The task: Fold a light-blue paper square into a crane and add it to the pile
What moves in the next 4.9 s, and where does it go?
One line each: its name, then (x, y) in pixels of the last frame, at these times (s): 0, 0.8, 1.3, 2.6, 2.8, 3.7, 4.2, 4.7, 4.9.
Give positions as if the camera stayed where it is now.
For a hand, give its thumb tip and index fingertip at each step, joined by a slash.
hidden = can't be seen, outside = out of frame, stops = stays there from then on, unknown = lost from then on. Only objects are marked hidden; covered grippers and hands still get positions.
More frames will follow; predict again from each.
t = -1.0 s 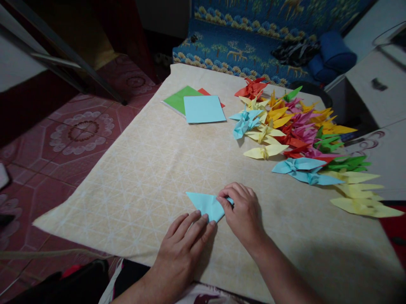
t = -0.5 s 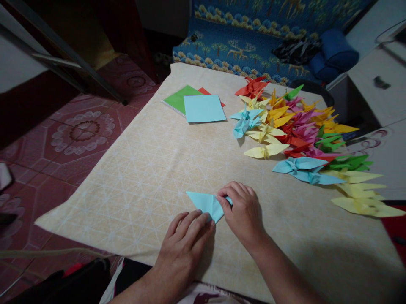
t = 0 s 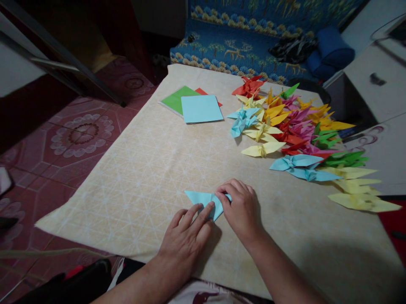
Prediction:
light-blue folded origami paper: (209, 203) (210, 203) (212, 204) (212, 208) (212, 208) (209, 212) (220, 219) (228, 233) (229, 236)
left hand: (206, 234)/(210, 226) (207, 230)/(213, 220) (208, 223)/(216, 205) (206, 234)/(205, 217) (202, 235)/(198, 217) (199, 239)/(193, 230) (218, 229)/(213, 234) (221, 237)/(203, 249) (218, 238)/(205, 251)
right hand: (221, 191)/(221, 193) (220, 236)/(231, 196) (211, 249)/(218, 208) (237, 236)/(237, 215) (242, 237)/(241, 216) (220, 213)/(221, 210) (224, 221)/(231, 222) (223, 225)/(234, 236) (228, 224)/(240, 242)

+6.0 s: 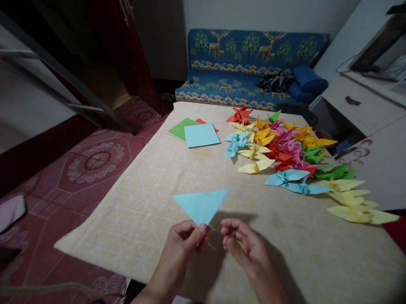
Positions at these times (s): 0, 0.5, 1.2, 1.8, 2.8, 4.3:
light-blue folded origami paper: (202, 204) (216, 219) (222, 227) (228, 226) (223, 246) (230, 229)
left hand: (208, 225)/(207, 242) (226, 245)/(219, 258) (193, 211)/(190, 228) (220, 230)/(225, 235) (216, 230)/(216, 253) (221, 224)/(222, 226)
right hand: (232, 232)/(224, 223) (220, 232)/(218, 246) (225, 240)/(224, 252) (217, 238)/(211, 234) (234, 218)/(232, 230) (230, 228)/(225, 229)

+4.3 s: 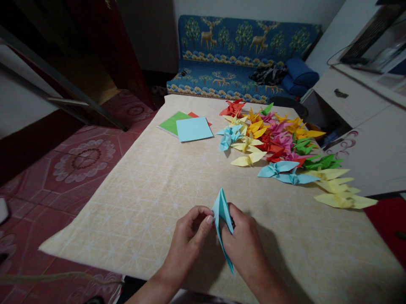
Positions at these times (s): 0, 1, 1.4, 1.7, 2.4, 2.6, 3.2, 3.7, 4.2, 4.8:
light-blue folded origami paper: (222, 221) (215, 238) (210, 236) (212, 235) (207, 223) (211, 221) (214, 225) (217, 219) (220, 225) (218, 229)
left hand: (214, 217)/(215, 219) (204, 224)/(218, 219) (205, 219)/(215, 218) (204, 223)/(219, 215) (206, 214)/(209, 219) (207, 207)/(216, 221) (221, 237)/(215, 218) (209, 236)/(209, 224) (209, 243)/(209, 237) (210, 246)/(212, 245)
right hand: (223, 220)/(218, 222) (224, 221)/(216, 218) (219, 219)/(213, 219) (222, 216)/(215, 215) (215, 244)/(215, 218) (217, 230)/(216, 236) (219, 227)/(221, 228) (226, 232)/(227, 234) (227, 239)/(225, 240) (221, 241)/(219, 239)

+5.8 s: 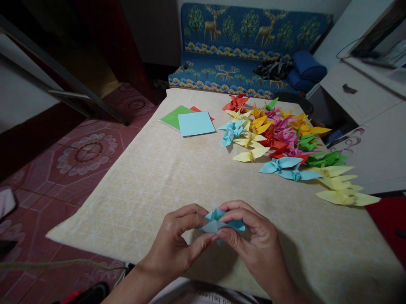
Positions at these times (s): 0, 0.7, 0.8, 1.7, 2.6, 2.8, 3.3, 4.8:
light-blue folded origami paper: (219, 223) (220, 224) (220, 224) (207, 203) (211, 228) (213, 232) (228, 210) (218, 211)
left hand: (216, 235)/(216, 237) (214, 234)/(219, 238) (214, 232)/(219, 239) (204, 213)/(204, 207) (207, 236)/(203, 237) (210, 233)/(206, 232) (211, 224)/(217, 217) (210, 218)/(216, 207)
right hand: (219, 227)/(221, 227) (223, 222)/(226, 205) (223, 222)/(226, 204) (217, 216)/(219, 209) (217, 258)/(217, 248) (217, 270)/(218, 258) (215, 225)/(212, 215) (215, 227)/(213, 213)

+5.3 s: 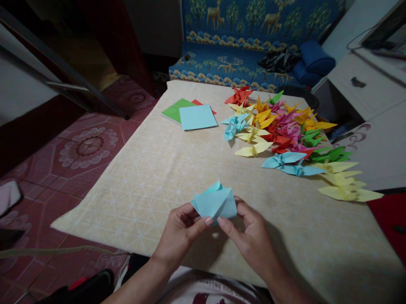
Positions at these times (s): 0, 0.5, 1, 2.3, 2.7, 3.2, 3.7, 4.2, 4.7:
light-blue folded origami paper: (215, 203) (217, 208) (216, 214) (214, 227) (214, 231) (214, 229) (212, 226) (223, 217) (228, 213)
left hand: (218, 219)/(217, 208) (209, 212)/(217, 214) (210, 224)/(208, 204) (206, 230)/(212, 229) (209, 235)/(215, 234) (210, 229)/(216, 232) (211, 224)/(216, 228) (218, 231)/(208, 205) (217, 226)/(215, 223)
right hand: (221, 217)/(218, 212) (226, 213)/(224, 217) (227, 227)/(220, 225) (228, 225)/(222, 221) (223, 222)/(218, 228) (225, 220)/(221, 226) (218, 224)/(218, 222) (233, 207)/(233, 211) (237, 203)/(238, 205)

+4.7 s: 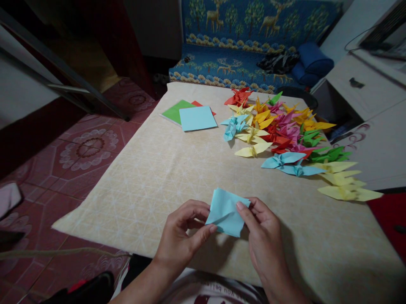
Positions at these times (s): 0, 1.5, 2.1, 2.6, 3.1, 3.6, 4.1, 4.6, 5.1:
light-blue folded origami paper: (228, 213) (222, 233) (219, 239) (222, 236) (219, 247) (213, 251) (208, 260) (220, 266) (210, 264)
left hand: (217, 225)/(215, 223) (215, 213)/(212, 202) (213, 219)/(211, 217) (220, 227)/(220, 218) (216, 220)/(220, 233) (210, 220)/(212, 228) (214, 229)/(211, 237) (214, 226)/(214, 230) (204, 217)/(206, 226)
right hand: (237, 203)/(238, 205) (223, 217)/(229, 215) (223, 220)/(222, 222) (221, 221)/(220, 226) (217, 224)/(221, 224) (219, 232)/(216, 231) (218, 232)/(216, 239) (220, 230)/(219, 239) (216, 223)/(212, 234)

